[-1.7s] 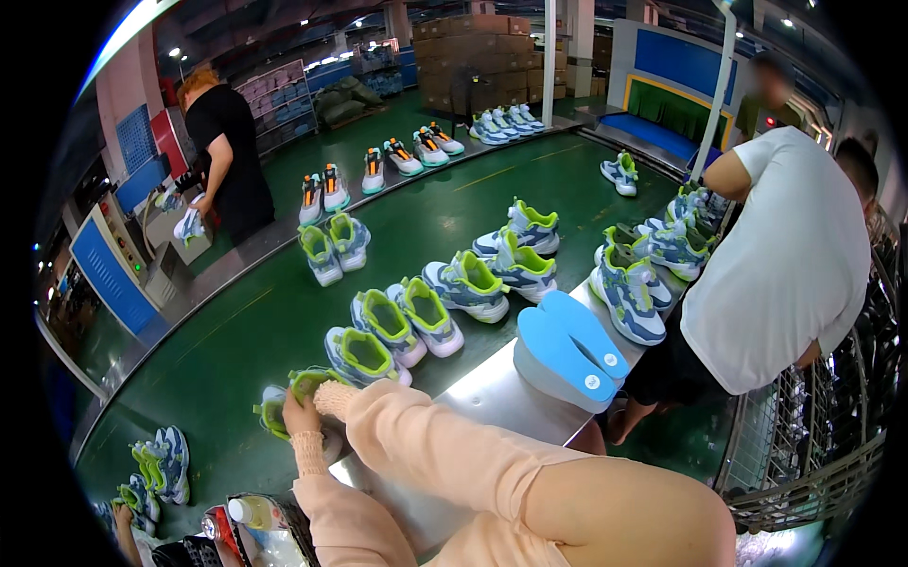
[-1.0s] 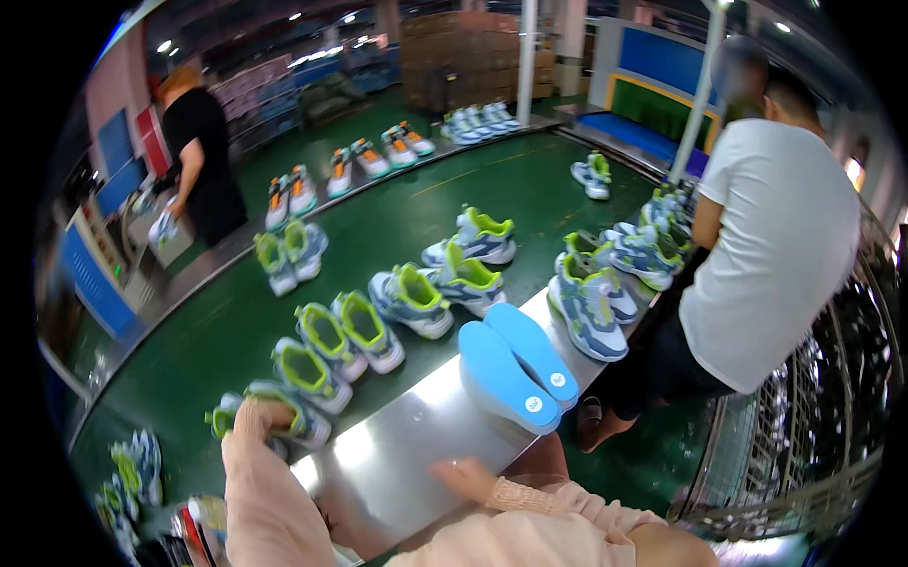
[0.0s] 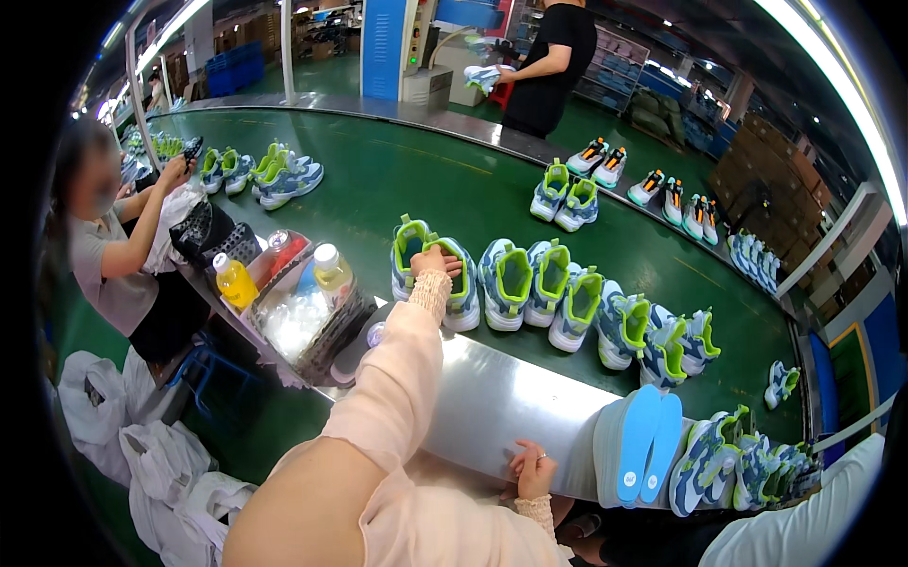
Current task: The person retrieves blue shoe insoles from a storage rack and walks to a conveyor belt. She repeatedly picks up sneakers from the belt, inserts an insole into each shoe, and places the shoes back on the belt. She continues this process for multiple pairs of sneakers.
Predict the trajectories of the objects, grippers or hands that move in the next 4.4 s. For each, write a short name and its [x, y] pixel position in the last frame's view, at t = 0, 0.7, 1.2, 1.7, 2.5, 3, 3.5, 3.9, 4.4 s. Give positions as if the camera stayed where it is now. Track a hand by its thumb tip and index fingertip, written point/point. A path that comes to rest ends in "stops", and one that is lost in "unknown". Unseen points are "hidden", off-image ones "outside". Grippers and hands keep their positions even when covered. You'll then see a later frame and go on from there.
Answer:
blue-white sneaker with lime lining: [410, 255] [410, 255] [413, 252] [542, 98] [546, 181] stops
blue-white sneaker with lime lining: [454, 286] [454, 284] [461, 270] [582, 152] [575, 197] stops
blue-white sneaker with lime lining: [505, 283] [505, 283] [505, 283] [505, 283] [482, 271] [550, 401] [548, 423] stops
blue-white sneaker with lime lining: [546, 281] [546, 281] [546, 281] [546, 281] [546, 281] [546, 281] [532, 279] [534, 309] [532, 304]
blue insole: [636, 445] [636, 445] [636, 445] hidden hidden [663, 435] [716, 410] [574, 309] hidden
left hand: [438, 244]/[449, 251] [446, 258]/[449, 267] [290, 325]/[285, 330] [404, 337]/[398, 337] [496, 304]/[493, 287] [544, 462]/[551, 448] [554, 304]/[534, 299] [531, 294]/[518, 259] [524, 290]/[529, 267]
right hand: [531, 446]/[517, 447] [533, 438]/[524, 440] [407, 296]/[419, 265] [568, 78]/[575, 111] [674, 201]/[676, 196] [635, 483]/[671, 455] [703, 450]/[709, 438] [598, 333]/[601, 323] [531, 302]/[534, 297]

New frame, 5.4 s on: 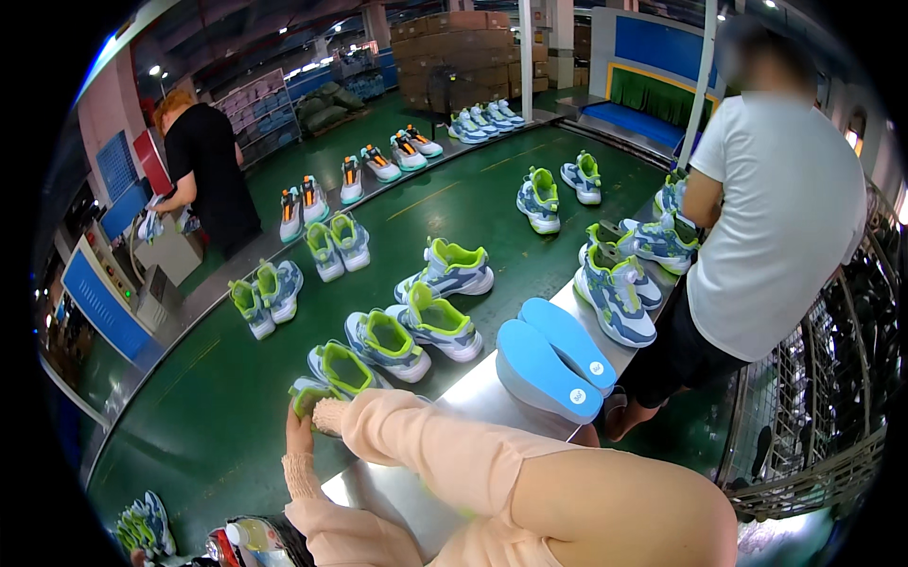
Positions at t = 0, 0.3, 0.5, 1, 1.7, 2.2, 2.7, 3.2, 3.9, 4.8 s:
blue-white sneaker with lime lining: [315, 400] [342, 411] [333, 416] [337, 411] [313, 421] [313, 421] [313, 421] [313, 421] [313, 421] [279, 413]
blue-white sneaker with lime lining: [349, 371] [349, 371] [349, 371] [349, 371] [366, 366] [330, 387] [336, 386] [349, 394] [347, 396] [328, 401]
blue insole: [570, 342] [570, 342] [570, 342] [567, 332] [421, 350] hidden hidden hidden hidden hidden
left hand: [307, 412]/[299, 393] [304, 396]/[294, 382] [333, 419]/[330, 416] [328, 421]/[328, 423] [327, 364]/[305, 349] [311, 377]/[309, 377] [314, 370]/[301, 361] [343, 398]/[329, 379] [305, 383]/[319, 379] [274, 404]/[280, 408]
right hand: [337, 430]/[331, 427] [335, 414]/[341, 407] [426, 346]/[433, 359] [581, 355]/[593, 316] [412, 354]/[412, 354] [339, 405]/[345, 397] [330, 404]/[350, 399] [469, 402]/[467, 417] [422, 437]/[411, 436] [327, 457]/[315, 435]

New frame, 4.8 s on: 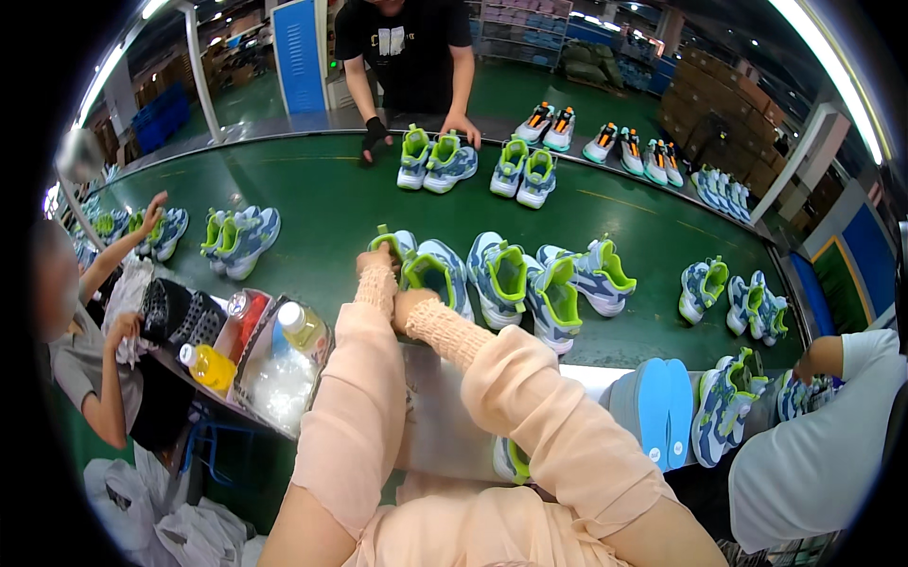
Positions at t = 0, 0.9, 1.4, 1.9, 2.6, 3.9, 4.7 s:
blue-white sneaker with lime lining: [393, 252] [412, 246] [619, 120] [620, 197] [608, 200] stops
blue-white sneaker with lime lining: [440, 281] [450, 251] [661, 135] [645, 210] [638, 213] stops
blue-white sneaker with lime lining: [498, 279] [498, 279] [498, 279] [498, 279] [523, 271] [584, 294] [574, 303]
blue insole: [653, 412] [653, 412] hidden hidden [675, 415] hidden hidden
blue insole: [680, 411] [680, 411] [680, 411] [680, 411] [680, 411] [680, 411] [703, 411]
left hand: [390, 241]/[391, 249] [398, 222]/[391, 225] [262, 386]/[259, 392] [275, 391]/[270, 395] [524, 283]/[506, 264] [567, 295]/[569, 283] [566, 319]/[559, 320]
right hand: [395, 320]/[402, 295] [403, 259]/[423, 258] [613, 137]/[629, 130] [628, 215]/[630, 203] [653, 435]/[681, 399] [561, 298]/[567, 301] [694, 437]/[717, 416]

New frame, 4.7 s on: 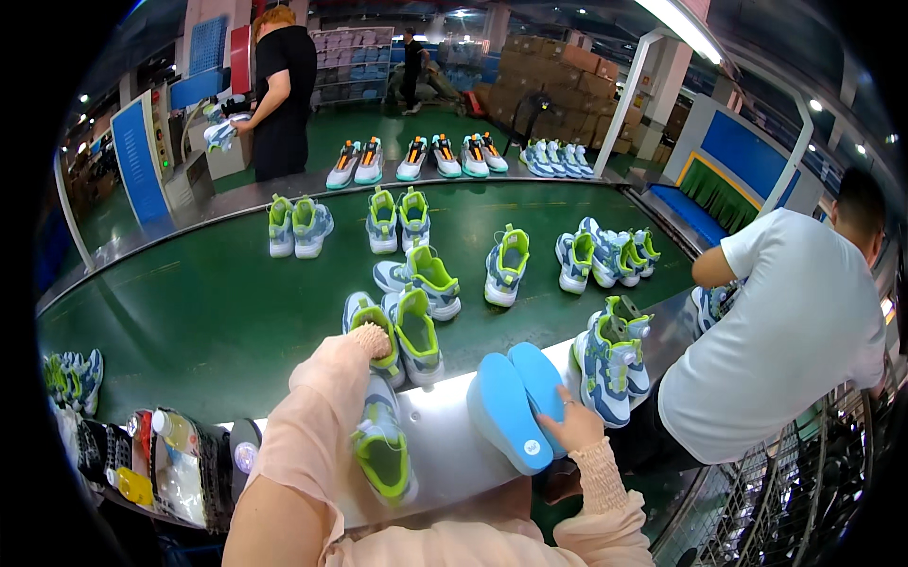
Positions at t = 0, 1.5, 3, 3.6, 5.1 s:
blue-white sneaker with lime lining: [372, 333] [344, 320] [344, 320] [344, 320] [438, 187]
blue-white sneaker with lime lining: [414, 335] [404, 325] [406, 336] [397, 336] [471, 184]
left hand: [377, 350]/[372, 353] [391, 314]/[390, 294] [396, 302]/[399, 285] [378, 313]/[378, 299] [448, 433]/[428, 425]
right hand: [542, 416]/[565, 384] [392, 332]/[397, 330] [555, 372]/[532, 374] [459, 370]/[445, 366] [440, 198]/[453, 191]

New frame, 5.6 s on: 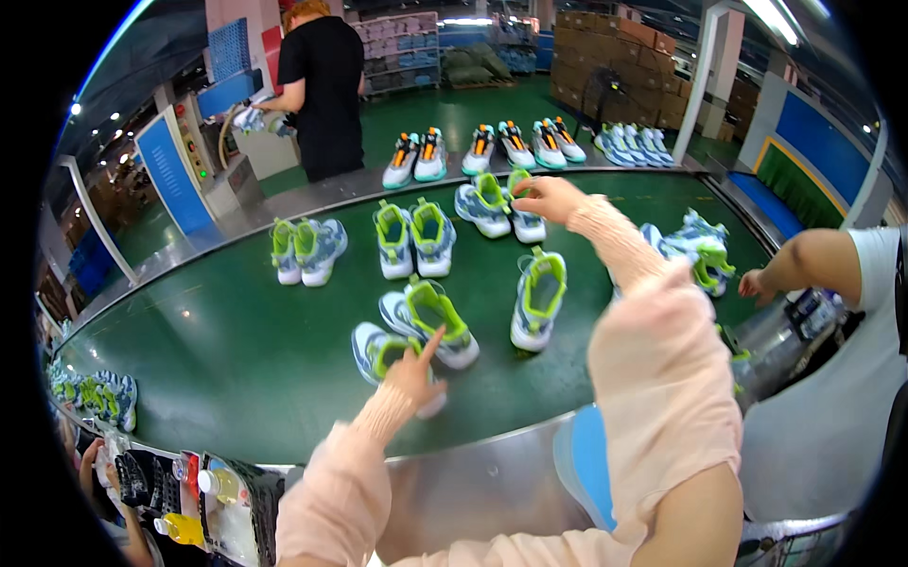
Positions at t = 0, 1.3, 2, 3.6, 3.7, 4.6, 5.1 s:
blue-white sneaker with lime lining: [390, 361] [479, 367] [469, 360] [461, 374] [463, 376] [457, 375] [453, 380]
blue-white sneaker with lime lining: [433, 322] [433, 322] [433, 322] [433, 322] [433, 322] [506, 337] [513, 323]
blue insole: [592, 461] [615, 434] hidden hidden hidden hidden hidden
blue insole: [633, 451] [633, 451] [633, 451] [680, 369] [655, 375] hidden hidden
left hand: [442, 383]/[436, 334] [462, 328]/[450, 327] [451, 359]/[447, 344] [460, 342]/[462, 347] [450, 334]/[459, 344] [485, 368]/[487, 381] [403, 500]/[399, 507]
right hand: [523, 213]/[524, 200] [643, 461]/[649, 436] [457, 380]/[463, 374] [682, 404]/[678, 390] [674, 395]/[659, 391] [507, 327]/[512, 319] [523, 328]/[527, 316]

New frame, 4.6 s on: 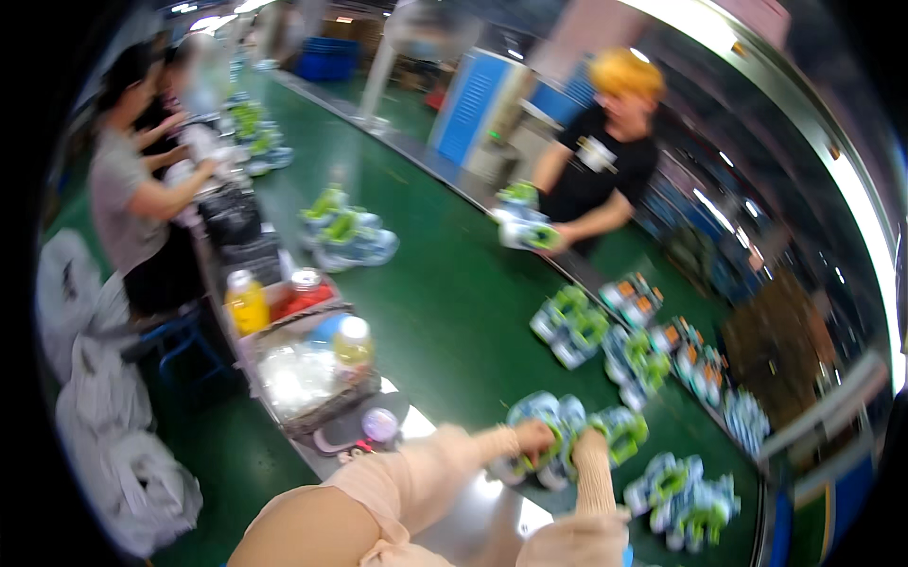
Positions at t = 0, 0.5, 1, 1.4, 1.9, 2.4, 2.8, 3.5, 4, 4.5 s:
blue-white sneaker with lime lining: [567, 442] [568, 442] [571, 460] [567, 451] [556, 453] [547, 452] [556, 455] [573, 466] stops
blue-white sneaker with lime lining: [619, 432] [619, 432] [619, 432] [619, 432] [619, 432] [623, 437] [618, 434] [705, 432] outside outside
blue-white sneaker with lime lining: [685, 499] [685, 499] [685, 499] [685, 499] [685, 499] [685, 499] [685, 499] [668, 456] outside outside
left hand: [550, 443]/[541, 451] [459, 452]/[451, 453] [334, 378]/[322, 376] [559, 466]/[557, 464] [542, 459]/[541, 456] [565, 422]/[558, 428] [567, 416]/[561, 425] [514, 427]/[507, 432] [311, 383]/[301, 382] [471, 487]/[471, 485]
right hand: [572, 438]/[578, 437] [570, 451]/[577, 448] [572, 486]/[586, 479] [538, 493]/[562, 483] [537, 497]/[561, 485] [598, 457]/[615, 446] [613, 451]/[616, 447] [690, 456]/[677, 462] outside [623, 540]/[644, 505]

